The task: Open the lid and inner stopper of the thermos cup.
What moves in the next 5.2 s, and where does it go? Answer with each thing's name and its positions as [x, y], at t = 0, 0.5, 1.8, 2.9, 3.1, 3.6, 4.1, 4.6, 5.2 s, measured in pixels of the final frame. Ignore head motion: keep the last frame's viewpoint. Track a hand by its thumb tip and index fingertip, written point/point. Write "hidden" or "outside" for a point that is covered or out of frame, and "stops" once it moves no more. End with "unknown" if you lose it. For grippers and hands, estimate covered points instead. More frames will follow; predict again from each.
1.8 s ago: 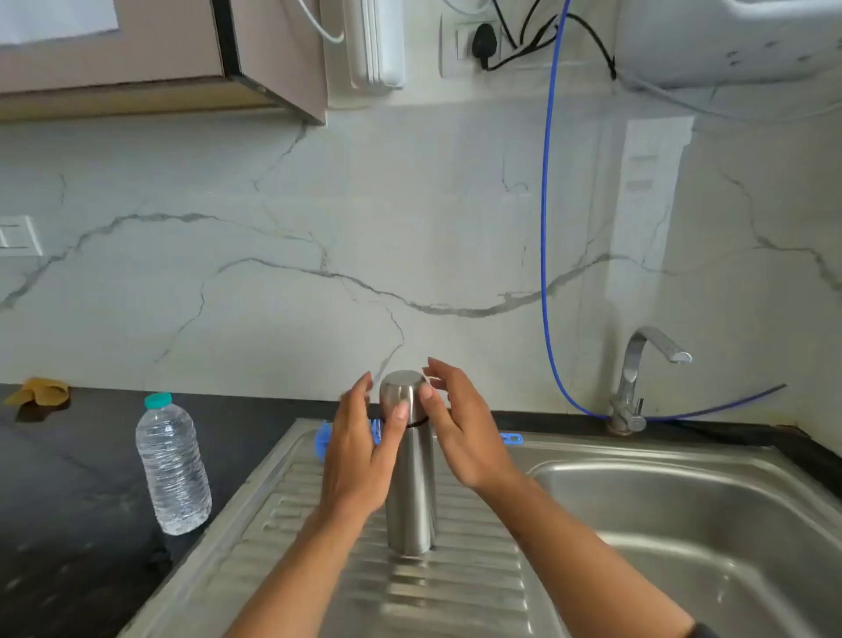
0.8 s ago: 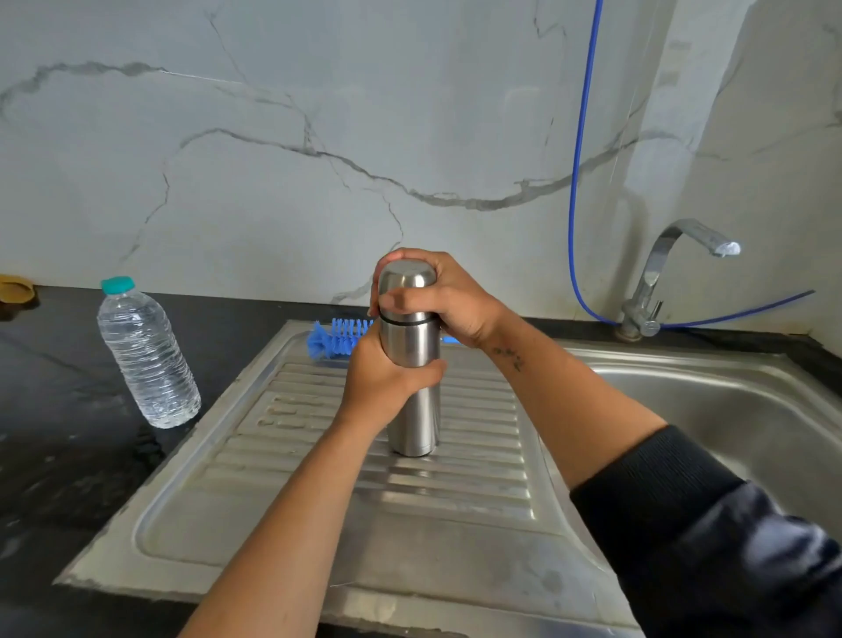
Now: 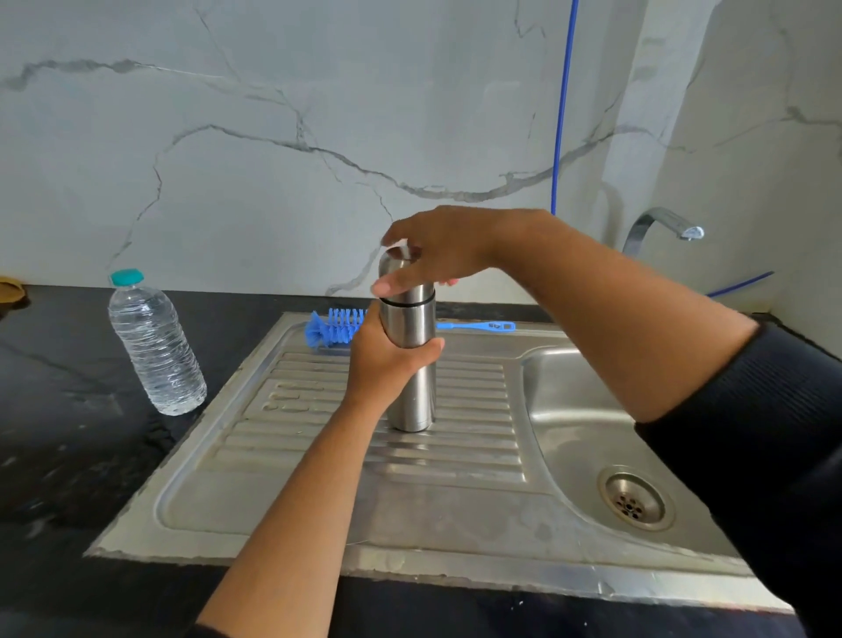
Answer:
stainless steel thermos body: [410, 366] [410, 365] [410, 362] [411, 360] [408, 360] [362, 364] [344, 366] [340, 365] [338, 369]
steel cup-shaped thermos lid: [405, 276] [407, 275] [407, 272] [489, 386] [490, 395] stops
black thermos stopper: hidden hidden hidden [403, 270] [403, 270] [403, 270] [325, 267] stops
left hand: [441, 342]/[414, 309] [442, 341]/[417, 307] [442, 344]/[417, 313] [438, 343]/[414, 314] [435, 342]/[411, 313] [391, 344]/[363, 316] [374, 338]/[339, 309] [372, 339]/[340, 311] [370, 347]/[345, 317]
right hand: [376, 291]/[395, 261] [381, 284]/[409, 260] [408, 293]/[377, 262] [474, 394]/[498, 366] [476, 410]/[499, 371] [464, 327]/[475, 335] [290, 266]/[329, 261] [290, 259]/[341, 269] [283, 281]/[330, 262]

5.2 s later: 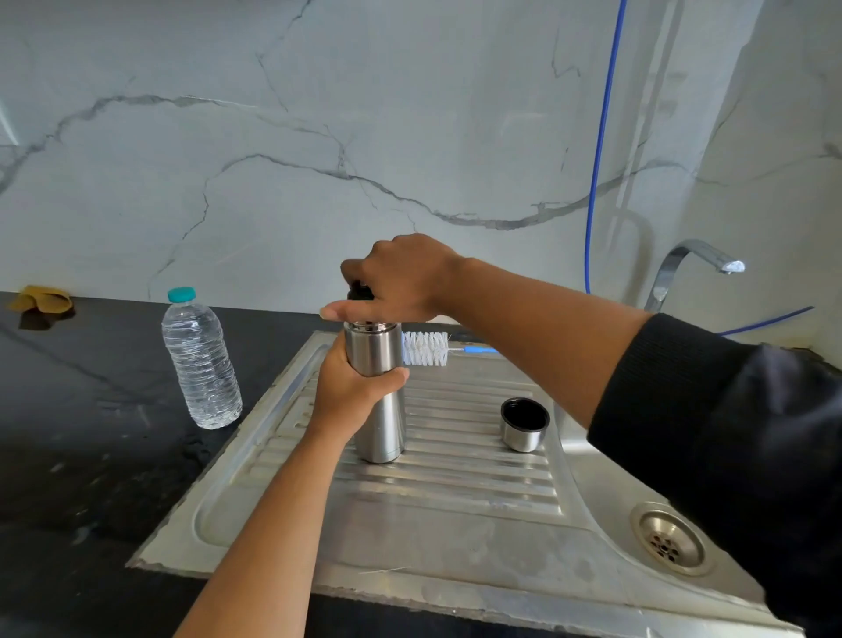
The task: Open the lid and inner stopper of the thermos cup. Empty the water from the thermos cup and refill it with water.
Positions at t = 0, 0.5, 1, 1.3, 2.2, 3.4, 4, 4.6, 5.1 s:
stainless steel thermos body: [378, 392] [361, 391] [361, 391] [360, 390] [360, 388] [357, 382] [356, 381] [356, 379] [355, 344]
black thermos stopper: [364, 295] [348, 297] [350, 298] [348, 297] [348, 296] [421, 254] [432, 394] [431, 419] [434, 419]
left hand: [408, 371]/[385, 340] [390, 368]/[364, 338] [390, 369]/[363, 339] [390, 370]/[365, 341] [390, 369]/[364, 339] [388, 370]/[361, 341] [387, 369]/[360, 339] [388, 371]/[361, 340] [406, 337]/[360, 304]
right hand: [332, 305]/[374, 287] [338, 317]/[333, 299] [336, 313]/[334, 289] [345, 310]/[338, 291] [349, 311]/[322, 294] [413, 249]/[427, 246] [422, 403]/[438, 378] [417, 426]/[435, 390] [348, 430]/[377, 375]

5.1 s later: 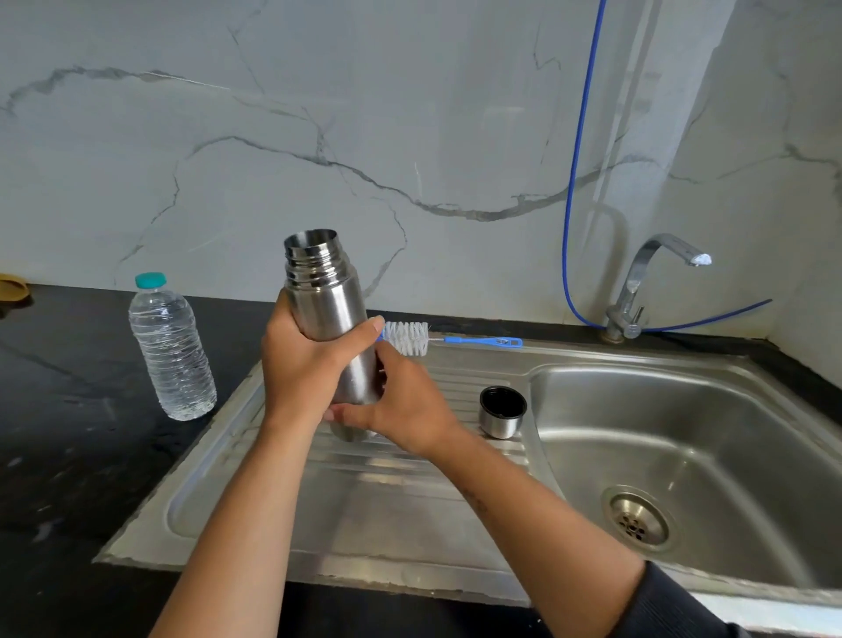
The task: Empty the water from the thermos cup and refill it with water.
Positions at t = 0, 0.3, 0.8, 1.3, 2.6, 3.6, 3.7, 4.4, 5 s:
stainless steel thermos body: [334, 332] [480, 334] [673, 384] [680, 413] [689, 433] [688, 427] [689, 427] [689, 423] [692, 418]
left hand: [386, 324]/[339, 291] [541, 323]/[488, 287] [759, 387]/[686, 347] [616, 508]/[597, 494] [597, 509]/[564, 508] stops
right hand: [326, 418]/[356, 363] [445, 420]/[468, 357] [635, 405]/[650, 381] [649, 426]/[679, 393] [672, 456]/[660, 400] [669, 448]/[657, 393] [669, 447]/[657, 393] [670, 445]/[657, 389] [679, 443]/[660, 387]

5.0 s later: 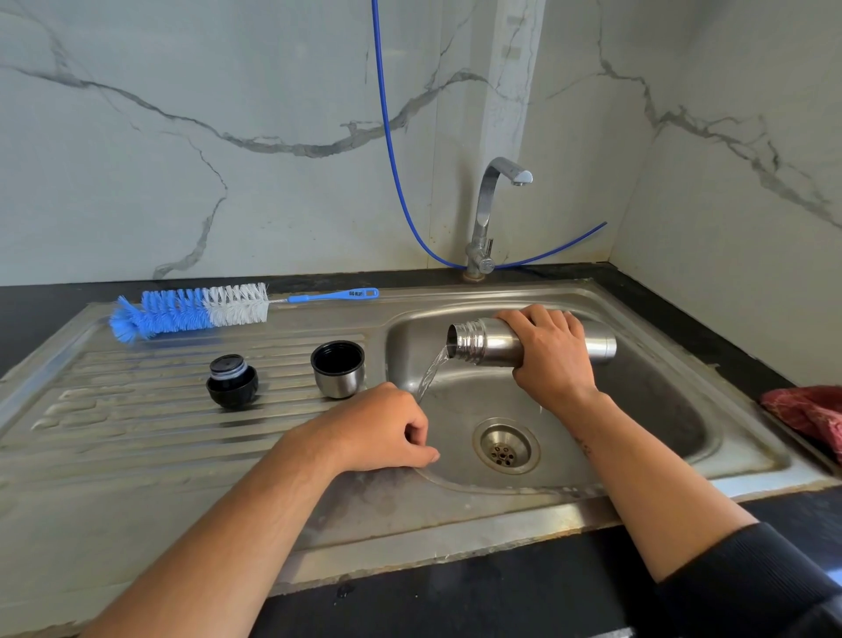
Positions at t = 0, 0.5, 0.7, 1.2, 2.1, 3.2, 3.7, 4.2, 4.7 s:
stainless steel thermos body: [531, 342] [532, 341] [533, 341] [534, 338] [534, 331] [525, 326] [499, 339] stops
right hand: [523, 368]/[502, 316] [522, 367]/[501, 316] [524, 367]/[501, 316] [527, 363]/[504, 313] [526, 356]/[501, 308] [520, 347]/[485, 311] [494, 369]/[456, 337] stops

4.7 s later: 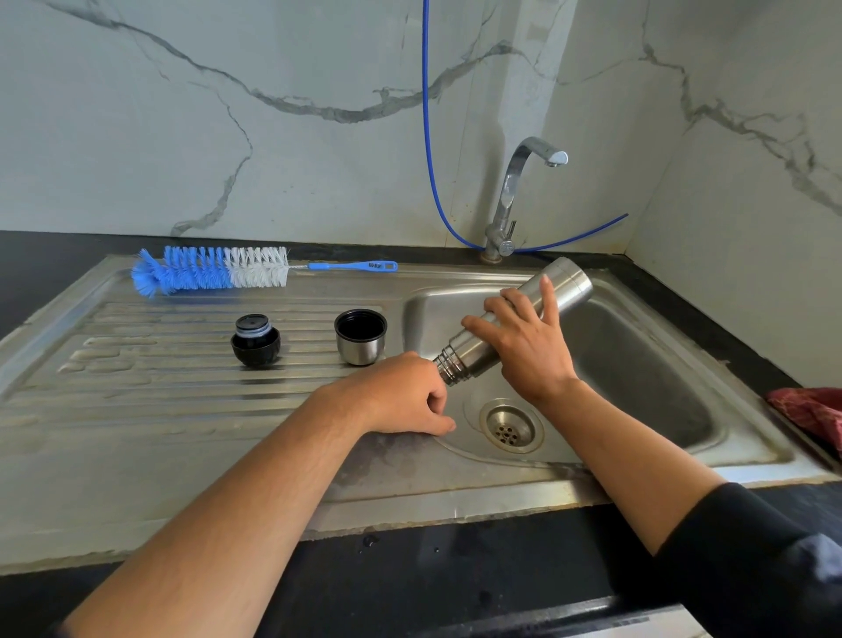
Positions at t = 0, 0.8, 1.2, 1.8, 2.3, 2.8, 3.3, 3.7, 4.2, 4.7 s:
stainless steel thermos body: [513, 322] [529, 307] [524, 305] stops
chrome faucet lever handle: [509, 235] [509, 235] [516, 223] [494, 245] stops
left hand: [453, 422]/[426, 427] [496, 223]/[494, 216] [517, 221]/[518, 216] [480, 241]/[485, 241] [481, 248]/[483, 245] stops
right hand: [509, 351]/[473, 317] [503, 304]/[535, 283] [501, 301]/[531, 283] [496, 302]/[528, 286] stops

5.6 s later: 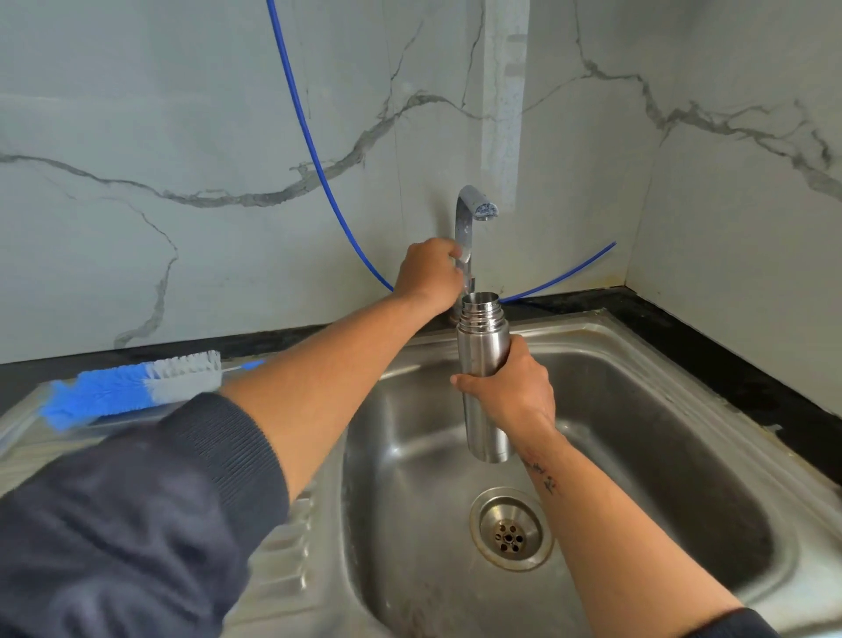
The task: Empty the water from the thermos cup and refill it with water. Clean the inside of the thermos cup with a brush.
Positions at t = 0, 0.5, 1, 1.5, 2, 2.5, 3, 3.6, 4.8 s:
stainless steel thermos body: [485, 379] [404, 346] [257, 382] [75, 339] [61, 350] [3, 368] [13, 395] [33, 403] [37, 425]
blue and white bottle brush: [182, 378] [182, 378] [182, 378] [182, 378] [221, 354] [210, 257] [156, 142] [137, 182] [50, 331]
left hand: [452, 267]/[459, 258] [367, 362]/[331, 298] [301, 449]/[265, 351] [146, 383]/[54, 306] [128, 383]/[25, 309] [72, 411]/outside [82, 431]/outside [81, 441]/[13, 354] [77, 470]/[22, 378]
right hand: [455, 376]/[495, 351] [357, 352]/[394, 316] [254, 370]/[264, 328] [292, 355]/[284, 333] [298, 346]/[285, 349] [309, 204]/[373, 228] [299, 68]/[373, 103] [238, 79]/[309, 94] [142, 243]/[246, 245]

